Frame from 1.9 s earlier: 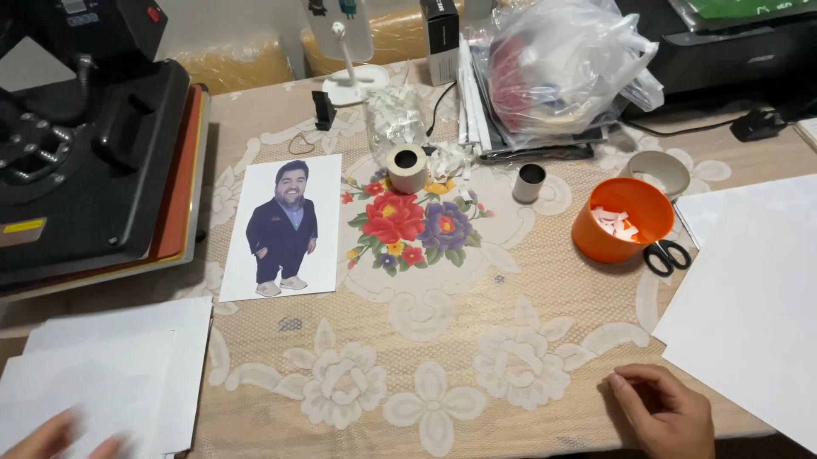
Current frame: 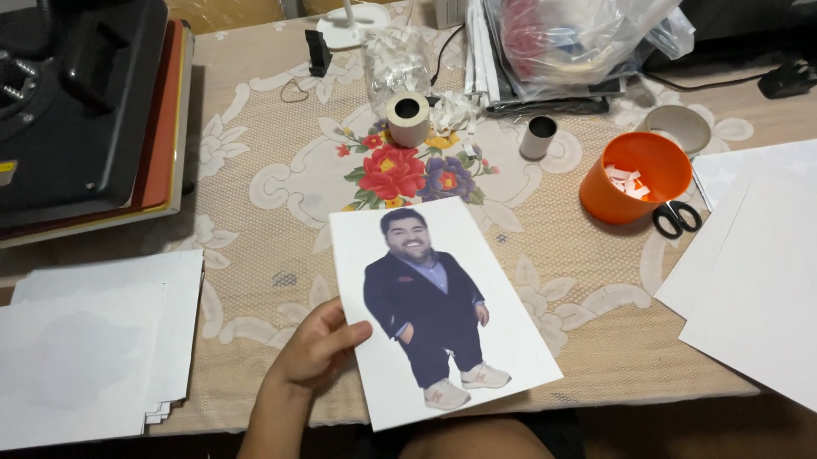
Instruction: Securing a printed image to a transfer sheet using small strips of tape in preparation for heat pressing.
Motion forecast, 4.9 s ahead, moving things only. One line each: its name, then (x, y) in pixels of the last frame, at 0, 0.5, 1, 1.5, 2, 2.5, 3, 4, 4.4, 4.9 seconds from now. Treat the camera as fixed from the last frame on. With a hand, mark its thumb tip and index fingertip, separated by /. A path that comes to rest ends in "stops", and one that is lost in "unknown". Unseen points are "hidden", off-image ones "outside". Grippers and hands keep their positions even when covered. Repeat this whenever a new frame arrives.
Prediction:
printed caricature sheet: (437, 306) (438, 281) (448, 286) (448, 286) hidden hidden hidden (523, 243) (444, 234) (451, 250)
blank white transfer sheet: (761, 287) (764, 291) (766, 294) (423, 282) (431, 291) (429, 288) (424, 291) hidden hidden hidden
left hand: (368, 330)/(384, 307) (382, 303)/(362, 288) (434, 307)/(421, 273) (376, 275)/(377, 260) (386, 270)/(357, 257) (391, 227)/(370, 196) (368, 206)/(368, 182) (414, 281)/(411, 259) (367, 198)/(348, 165) (386, 211)/(372, 179)

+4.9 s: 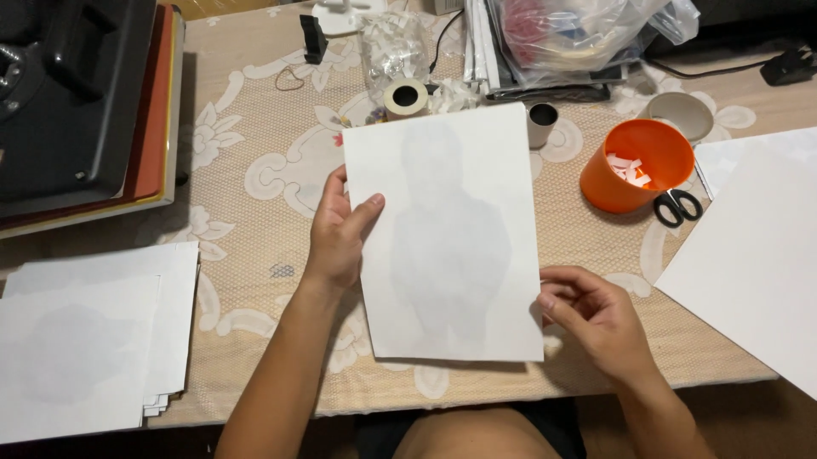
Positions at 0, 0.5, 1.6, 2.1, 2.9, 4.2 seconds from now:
printed caricature sheet: (446, 236) (471, 269) (460, 276) (464, 276) (467, 286) (467, 286)
left hand: (379, 197)/(365, 165) (410, 224)/(378, 170) (392, 193)/(392, 179) (390, 197)/(393, 184) (389, 199)/(391, 187) (458, 233)/(464, 238)
right hand: (545, 302)/(537, 278) (529, 210)/(550, 138) (502, 206)/(513, 171) (506, 202)/(524, 158) (649, 165)/(620, 167) (479, 224)/(469, 226)

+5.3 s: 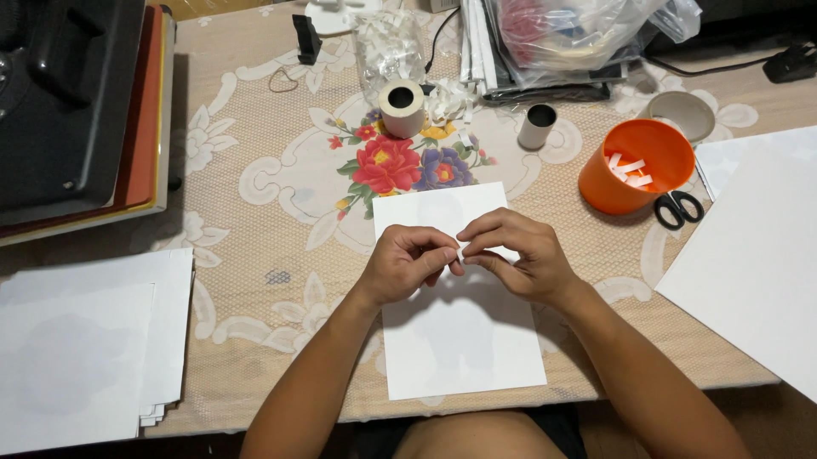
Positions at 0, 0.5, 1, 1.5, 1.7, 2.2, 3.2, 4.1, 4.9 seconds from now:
small white tape strip: (461, 254) (462, 256) (461, 256) (459, 255) (462, 254) (463, 250) (461, 249) (477, 227) (472, 225)
left hand: (451, 252)/(460, 256) (454, 255)/(464, 259) (452, 256)/(462, 260) (453, 258)/(462, 258) (458, 254)/(463, 254) (461, 252)/(464, 253) (455, 248)/(458, 250) (455, 256)/(460, 258) (468, 87)/(463, 103)
right hand: (467, 255)/(467, 252) (468, 258)/(468, 255) (466, 259)/(465, 258) (463, 258)/(463, 256) (461, 263)/(465, 250) (466, 253)/(467, 251) (460, 259)/(461, 251) (491, 222)/(489, 220) (483, 224)/(489, 219)

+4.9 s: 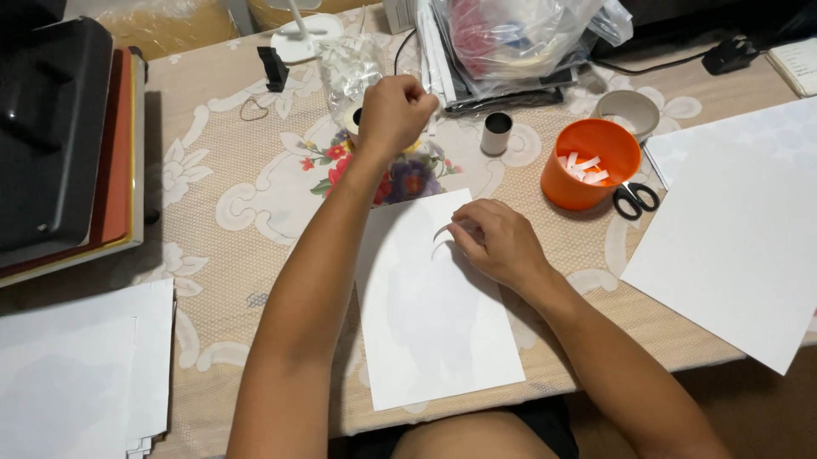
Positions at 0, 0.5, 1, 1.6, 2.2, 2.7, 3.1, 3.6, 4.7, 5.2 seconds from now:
small white tape strip: (442, 229) (471, 198) (480, 195) (490, 186) (495, 187) (497, 189) (503, 188) (482, 206) (485, 204) (477, 210)
left hand: (425, 100)/(422, 115) (402, 207)/(386, 192) (394, 263)/(379, 213) (392, 259)/(387, 197) (369, 218)/(368, 190) (357, 214)/(359, 181) (361, 217)/(361, 181) (362, 219)/(363, 186) (384, 200)/(377, 175) (387, 193)/(385, 180)
right hand: (451, 228)/(457, 223) (479, 199)/(474, 197) (487, 191)/(480, 192) (490, 191)/(474, 191) (503, 191)/(483, 189) (506, 182)/(487, 177) (507, 179)/(489, 179) (490, 192)/(499, 163) (494, 193)/(500, 171) (487, 196)/(495, 172)

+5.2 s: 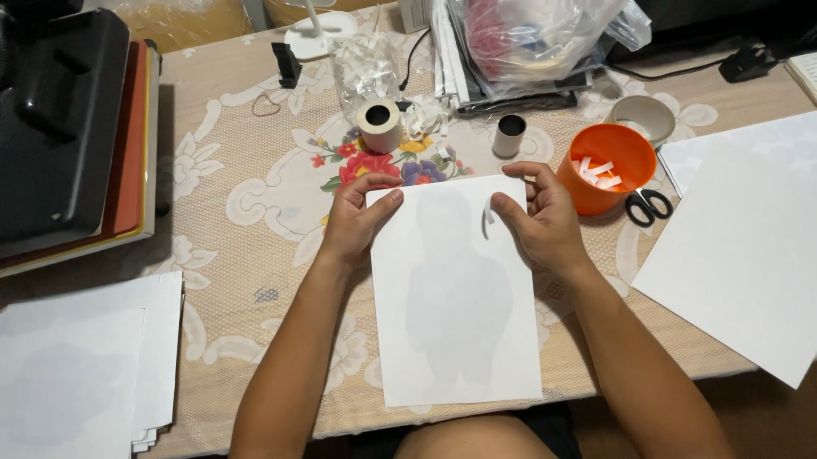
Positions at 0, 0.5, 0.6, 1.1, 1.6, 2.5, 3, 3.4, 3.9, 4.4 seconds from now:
small white tape strip: (489, 212) (489, 210) (489, 210) (491, 210) (492, 152) (403, 175) (398, 178) (398, 182) (407, 189) hidden
left hand: (399, 193)/(397, 179) (385, 194)/(393, 182) (382, 190)/(392, 178) (388, 187)/(397, 177) (400, 195)/(402, 192) (400, 189)/(400, 202) (399, 195)/(400, 209) (404, 195)/(404, 210) (399, 202)/(399, 207) (397, 193)/(400, 193)
right hand: (500, 198)/(509, 174) (503, 196)/(511, 173) (500, 198)/(509, 173) (503, 196)/(512, 174) (493, 143)/(507, 127) (417, 178)/(395, 173) (413, 181)/(394, 176) (407, 182)/(387, 178) (413, 196)/(392, 159) (411, 203)/(379, 176)

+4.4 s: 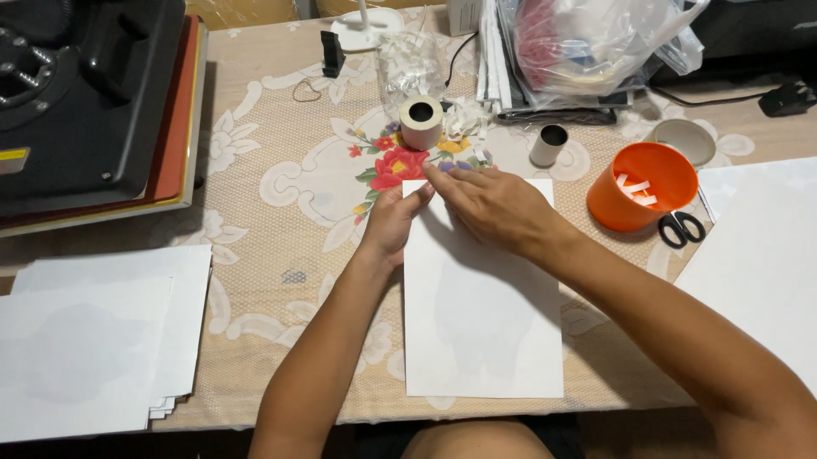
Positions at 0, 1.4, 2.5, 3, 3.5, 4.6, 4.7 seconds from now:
small white tape strip: hidden hidden hidden (633, 157) (521, 255) stops
left hand: (436, 186)/(438, 187) (419, 204)/(411, 195) (415, 194)/(408, 189) (435, 199)/(431, 196) (510, 258)/(517, 250) (512, 266)/(516, 230) (512, 263)/(513, 230)
right hand: (454, 197)/(427, 167) (597, 226)/(601, 188) (642, 184)/(643, 181) (647, 173)/(643, 166) (538, 266)/(520, 251) (550, 259)/(534, 255) (548, 260)/(534, 255)

